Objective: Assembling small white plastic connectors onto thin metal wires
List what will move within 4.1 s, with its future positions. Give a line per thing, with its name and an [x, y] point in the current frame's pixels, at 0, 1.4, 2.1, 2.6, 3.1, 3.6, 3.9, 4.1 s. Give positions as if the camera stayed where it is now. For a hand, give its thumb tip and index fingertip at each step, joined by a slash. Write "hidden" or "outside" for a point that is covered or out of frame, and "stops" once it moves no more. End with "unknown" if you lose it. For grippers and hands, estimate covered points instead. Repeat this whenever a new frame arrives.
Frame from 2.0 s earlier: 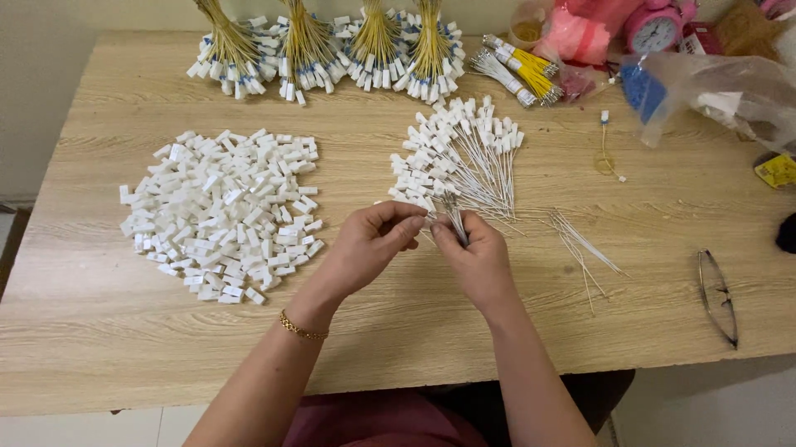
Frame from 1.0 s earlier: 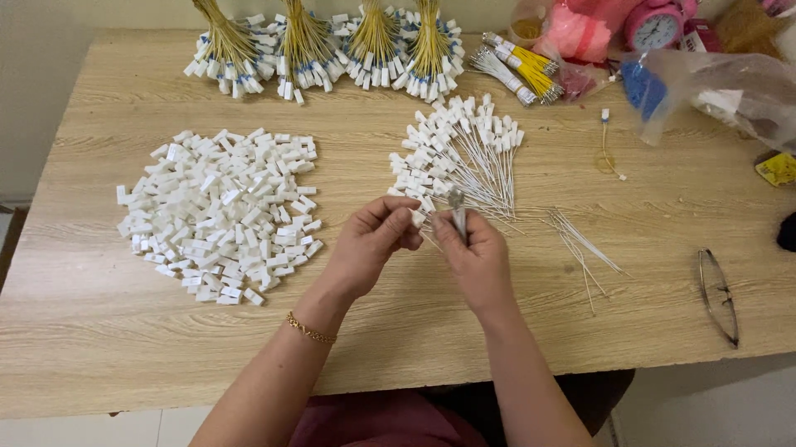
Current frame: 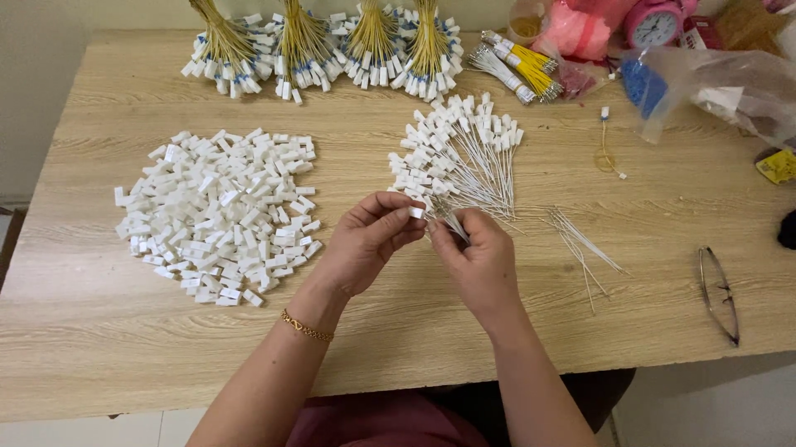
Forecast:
bunch of thin metal wires: [453, 222] [496, 196] [443, 211] [437, 216] [448, 214] [447, 220] [451, 213] [452, 214]
small white plastic connector: [417, 212] [395, 231] [395, 231] hidden hidden hidden hidden hidden
left hand: [406, 211]/[410, 201] [367, 200]/[371, 171] [310, 195]/[313, 192] [396, 206]/[405, 195] [417, 208]/[421, 207] stops
right hand: [436, 226]/[442, 231] [486, 204]/[477, 206] [436, 218]/[433, 233] [432, 223]/[428, 240] [440, 216]/[433, 235] [432, 224]/[434, 232] [443, 218]/[437, 229] [443, 217]/[438, 231]

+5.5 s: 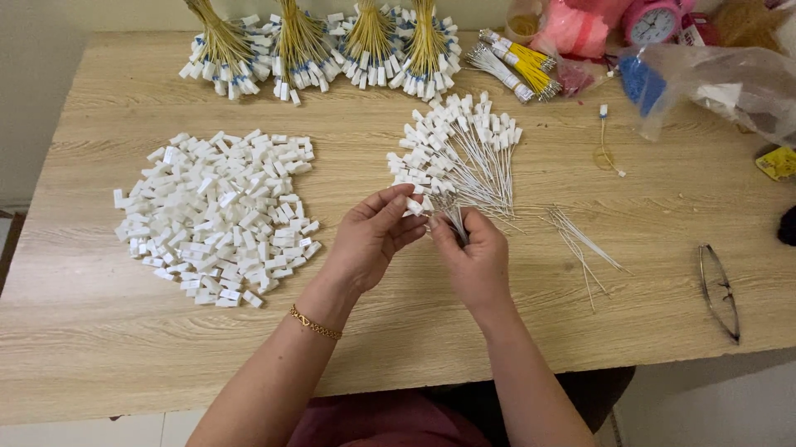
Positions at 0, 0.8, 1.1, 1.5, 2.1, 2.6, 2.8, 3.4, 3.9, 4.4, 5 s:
bunch of thin metal wires: [454, 219] [446, 222] [452, 217] [446, 221] [448, 215] [443, 218] [447, 209] [454, 204] [450, 210] [434, 219] [448, 223]
small white plastic connector: [414, 206] [415, 211] [413, 208] [414, 216] [418, 211] [426, 216] [428, 209] [406, 247] stops
left hand: [401, 198]/[409, 188] [406, 201]/[417, 194] [412, 216]/[417, 192] [405, 213]/[416, 198] [407, 205]/[416, 196] [419, 208]/[425, 202] [420, 202]/[426, 197] [325, 221]/[317, 214] [323, 219]/[320, 218] [412, 218]/[414, 212] [405, 208]/[411, 201]
right hand: [435, 222]/[437, 224] [429, 227]/[434, 228] [440, 220]/[444, 231] [431, 228]/[438, 231] [441, 223]/[441, 227] [436, 220]/[438, 227] [442, 208]/[443, 220] [443, 213]/[444, 224] [441, 214]/[440, 235] [429, 226]/[428, 238] [429, 224]/[430, 226]

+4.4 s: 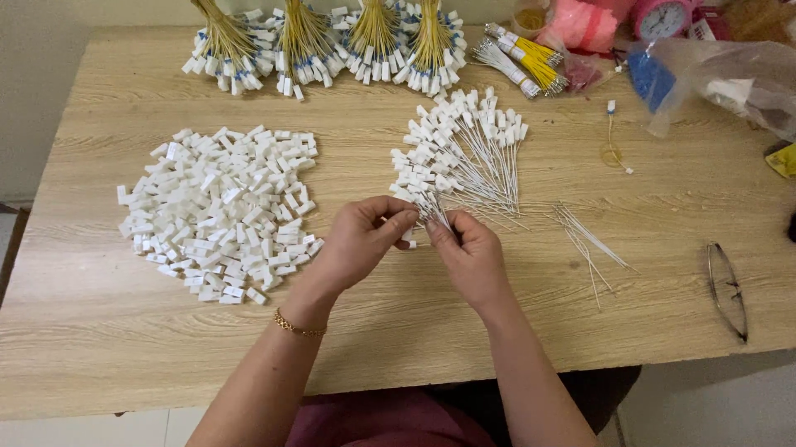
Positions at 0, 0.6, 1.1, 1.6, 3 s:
small white plastic connector: hidden [413, 213] [414, 210] [419, 214] [433, 210]
left hand: [415, 215]/[417, 209] [409, 205]/[414, 198] [405, 200]/[411, 197] [408, 204]/[411, 201] [429, 203]/[426, 197]
right hand: [432, 223]/[431, 235] [433, 221]/[434, 223] [434, 225]/[440, 227] stops

